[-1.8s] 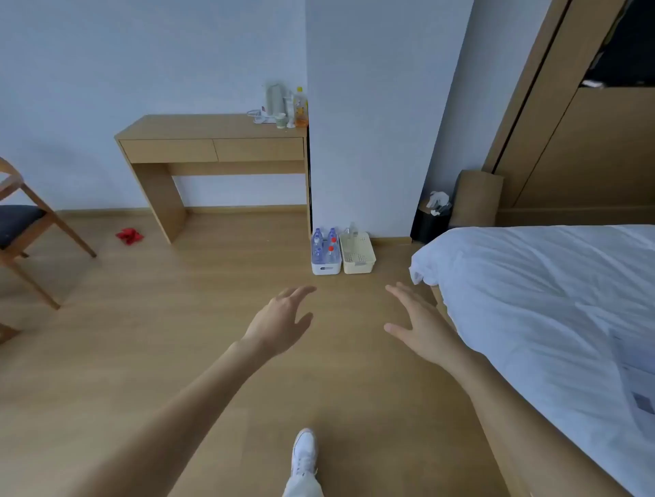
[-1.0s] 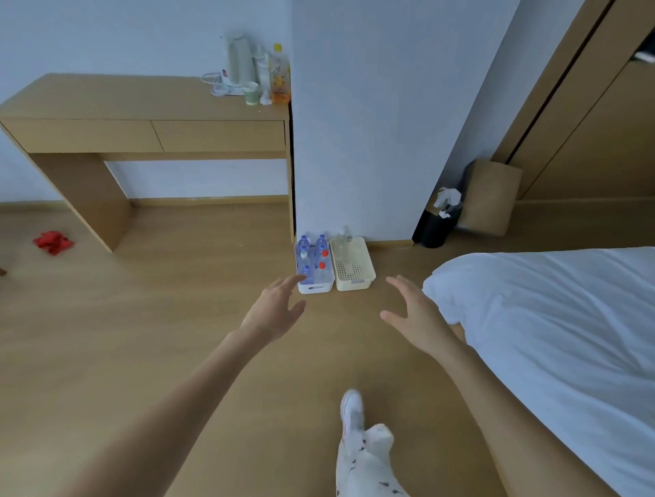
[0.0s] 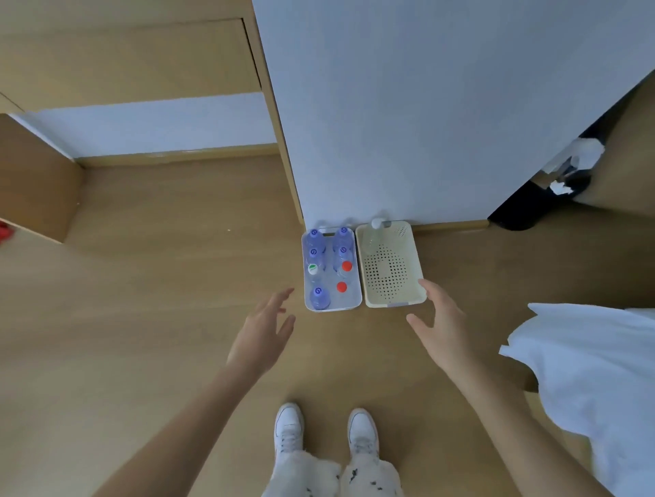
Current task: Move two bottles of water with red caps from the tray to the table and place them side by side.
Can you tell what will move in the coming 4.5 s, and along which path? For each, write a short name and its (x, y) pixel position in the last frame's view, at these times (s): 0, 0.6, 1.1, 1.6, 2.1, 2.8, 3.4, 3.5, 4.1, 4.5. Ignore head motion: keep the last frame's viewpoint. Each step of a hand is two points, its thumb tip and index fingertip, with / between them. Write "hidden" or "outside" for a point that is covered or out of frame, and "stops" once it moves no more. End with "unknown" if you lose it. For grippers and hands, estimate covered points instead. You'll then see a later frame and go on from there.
taller red-capped water bottle: (346, 273) (346, 273) (346, 273) (347, 273) (343, 269) (254, 193) hidden hidden outside outside
shorter red-capped water bottle: (342, 292) (342, 292) (342, 292) (343, 292) (352, 287) (315, 204) hidden hidden outside outside
left hand: (291, 315)/(293, 287) (328, 284)/(331, 269) (336, 277)/(342, 259) (348, 276)/(352, 258) (348, 262)/(346, 250) (255, 168)/(244, 143) unknown
right hand: (412, 315)/(420, 280) (352, 313)/(364, 291) (340, 305)/(353, 283) (333, 300)/(348, 281) (344, 294)/(357, 279) (303, 217)/(320, 183) unknown

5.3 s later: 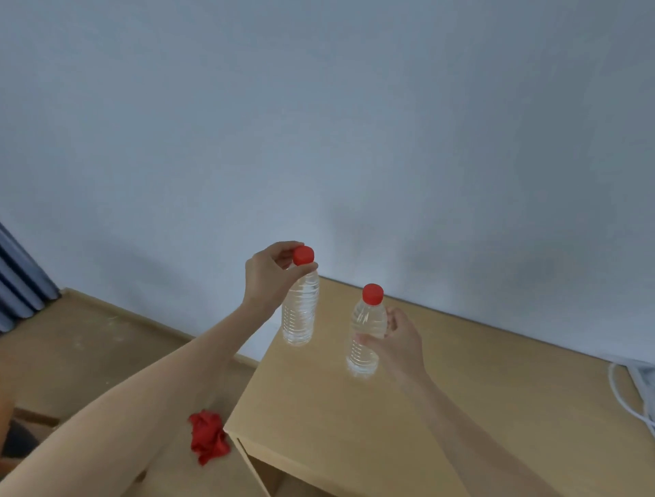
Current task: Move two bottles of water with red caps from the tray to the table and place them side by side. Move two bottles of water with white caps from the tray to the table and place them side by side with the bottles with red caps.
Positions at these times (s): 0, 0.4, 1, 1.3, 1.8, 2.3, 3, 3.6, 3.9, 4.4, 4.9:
taller red-capped water bottle: (300, 298) (318, 259) (308, 260) (313, 267) (336, 263) (369, 263) (382, 266) (383, 267) (383, 267) (383, 267) hidden
shorter red-capped water bottle: (366, 332) (358, 290) (350, 284) (354, 288) (365, 281) (399, 278) (410, 279) (410, 279) (410, 279) (410, 279) hidden
left hand: (316, 267)/(305, 244) (324, 241)/(315, 224) (319, 262)/(307, 225) (317, 292)/(310, 259) (337, 288)/(329, 261) (367, 288)/(359, 266) (379, 290)/(372, 266) (371, 296)/(362, 265) (402, 357)/(411, 325) outside outside
right hand: (354, 339)/(373, 320) (346, 297)/(363, 277) (334, 298)/(357, 269) (338, 306)/(359, 290) (349, 299)/(371, 284) (382, 293)/(403, 283) (392, 296)/(412, 284) (392, 306)/(431, 288) (420, 367)/(459, 342) outside unknown

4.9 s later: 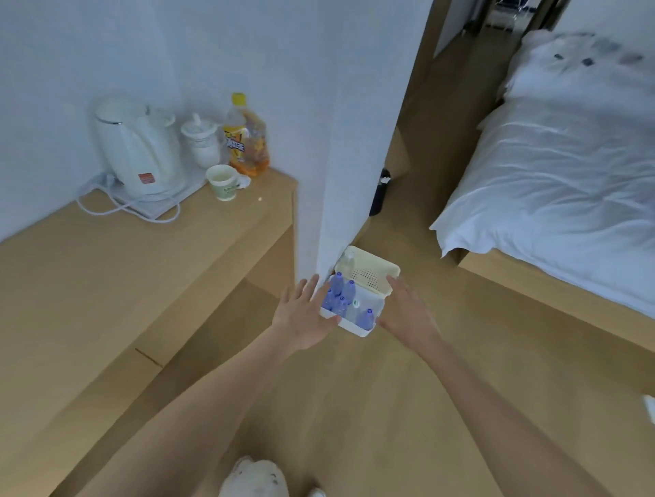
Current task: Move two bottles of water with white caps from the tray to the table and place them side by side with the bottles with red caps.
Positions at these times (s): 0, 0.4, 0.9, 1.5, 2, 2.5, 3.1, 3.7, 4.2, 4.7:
water bottle with white and green cap: (353, 310) (353, 310) (353, 310) (353, 310) (353, 310) (353, 310) (353, 311) (358, 301) (380, 265) (432, 235)
water bottle with plain white cap: (346, 264) (346, 264) (346, 264) (346, 264) (346, 264) (346, 264) (345, 265) (354, 254) (366, 228) (398, 184)
left hand: (339, 311)/(328, 277) (375, 267)/(369, 241) (386, 218)/(375, 197) (408, 229)/(383, 217) (374, 296)/(359, 289) (364, 305)/(353, 299) (359, 309)/(351, 304) (362, 296)/(354, 294) (384, 258)/(376, 256) (441, 210)/(427, 217)
right hand: (376, 316)/(390, 274) (399, 276)/(406, 243) (407, 215)/(406, 192) (422, 211)/(404, 197) (384, 263)/(372, 251) (355, 272)/(349, 258) (347, 272)/(343, 258) (357, 261)/(352, 246) (372, 235)/(361, 217) (412, 196)/(381, 165)

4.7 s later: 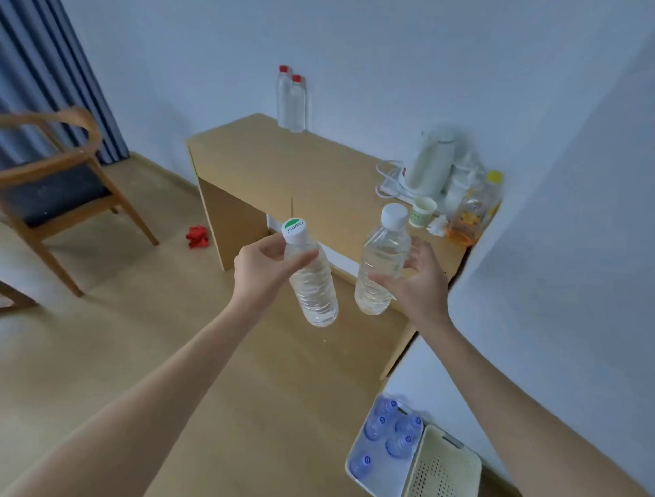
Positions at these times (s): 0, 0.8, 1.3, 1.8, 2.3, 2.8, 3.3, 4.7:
water bottle with white and green cap: (310, 275) (184, 120) (196, 90) (206, 82) (242, 84) (249, 82) (256, 97) (262, 92)
water bottle with plain white cap: (383, 260) (236, 130) (237, 107) (242, 111) (263, 107) (268, 109) (278, 122) (287, 119)
left hand: (318, 252)/(309, 240) (190, 90)/(184, 79) (202, 73)/(198, 63) (214, 69)/(214, 69) (248, 78)/(248, 76) (254, 77)/(257, 75) (247, 111)/(250, 103) (257, 104)/(258, 99)
right hand: (369, 274)/(400, 238) (221, 125)/(240, 98) (226, 98)/(238, 82) (227, 100)/(242, 90) (252, 99)/(264, 88) (249, 98)/(272, 92) (256, 120)/(271, 118) (267, 116)/(279, 112)

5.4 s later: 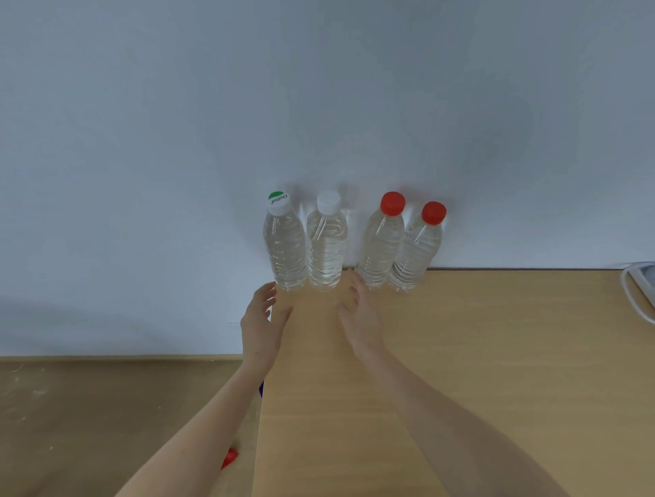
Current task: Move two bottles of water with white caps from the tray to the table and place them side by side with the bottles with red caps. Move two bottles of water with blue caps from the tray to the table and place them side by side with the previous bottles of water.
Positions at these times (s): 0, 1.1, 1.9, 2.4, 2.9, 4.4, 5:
taller red-capped water bottle: (382, 241) (375, 242) (359, 241) (356, 244) (356, 244) hidden hidden
shorter red-capped water bottle: (418, 247) (411, 247) (400, 246) (399, 249) (399, 249) hidden hidden
left hand: (291, 306)/(275, 281) (374, 296)/(373, 272) (373, 311)/(364, 270) (431, 337)/(423, 290) outside outside outside
right hand: (336, 302)/(350, 270) (402, 277)/(422, 251) (387, 284)/(407, 250) (475, 342)/(490, 299) outside outside outside

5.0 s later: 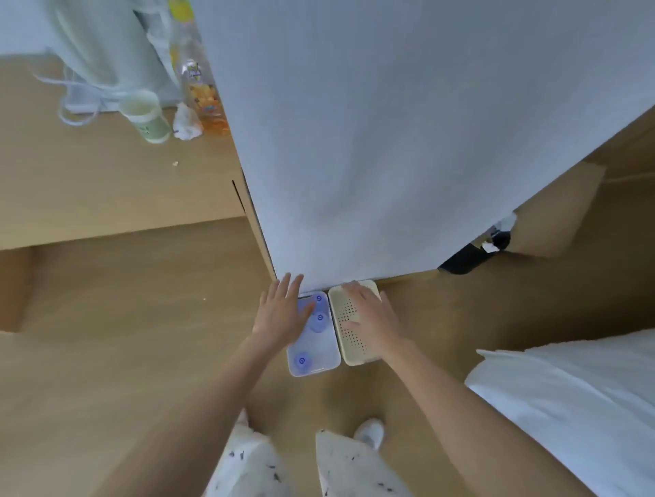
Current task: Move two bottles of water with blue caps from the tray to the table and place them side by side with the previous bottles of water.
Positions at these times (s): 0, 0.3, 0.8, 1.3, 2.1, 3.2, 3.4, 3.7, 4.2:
blue-capped water bottle: (302, 363) (302, 363) (302, 363) (302, 363) (302, 352) (295, 347) (291, 346) (266, 342) (75, 438)
blue-capped water bottle: (318, 321) (318, 321) (318, 321) (318, 321) (318, 321) (326, 326) (330, 325) (317, 313) (204, 357)
left hand: (312, 298)/(298, 271) (306, 348)/(285, 324) (300, 366)/(278, 349) (305, 378)/(285, 352) (308, 357)/(298, 342) (304, 352)/(291, 335) (301, 353)/(285, 333) (279, 350)/(254, 323) (72, 444)/outside
right hand: (345, 318)/(343, 282) (348, 335)/(349, 305) (356, 339)/(362, 311) (334, 329)/(338, 307) (315, 329)/(321, 310) (324, 333)/(326, 319) (326, 332)/(329, 317) (314, 328)/(314, 296) (190, 387)/(184, 319)

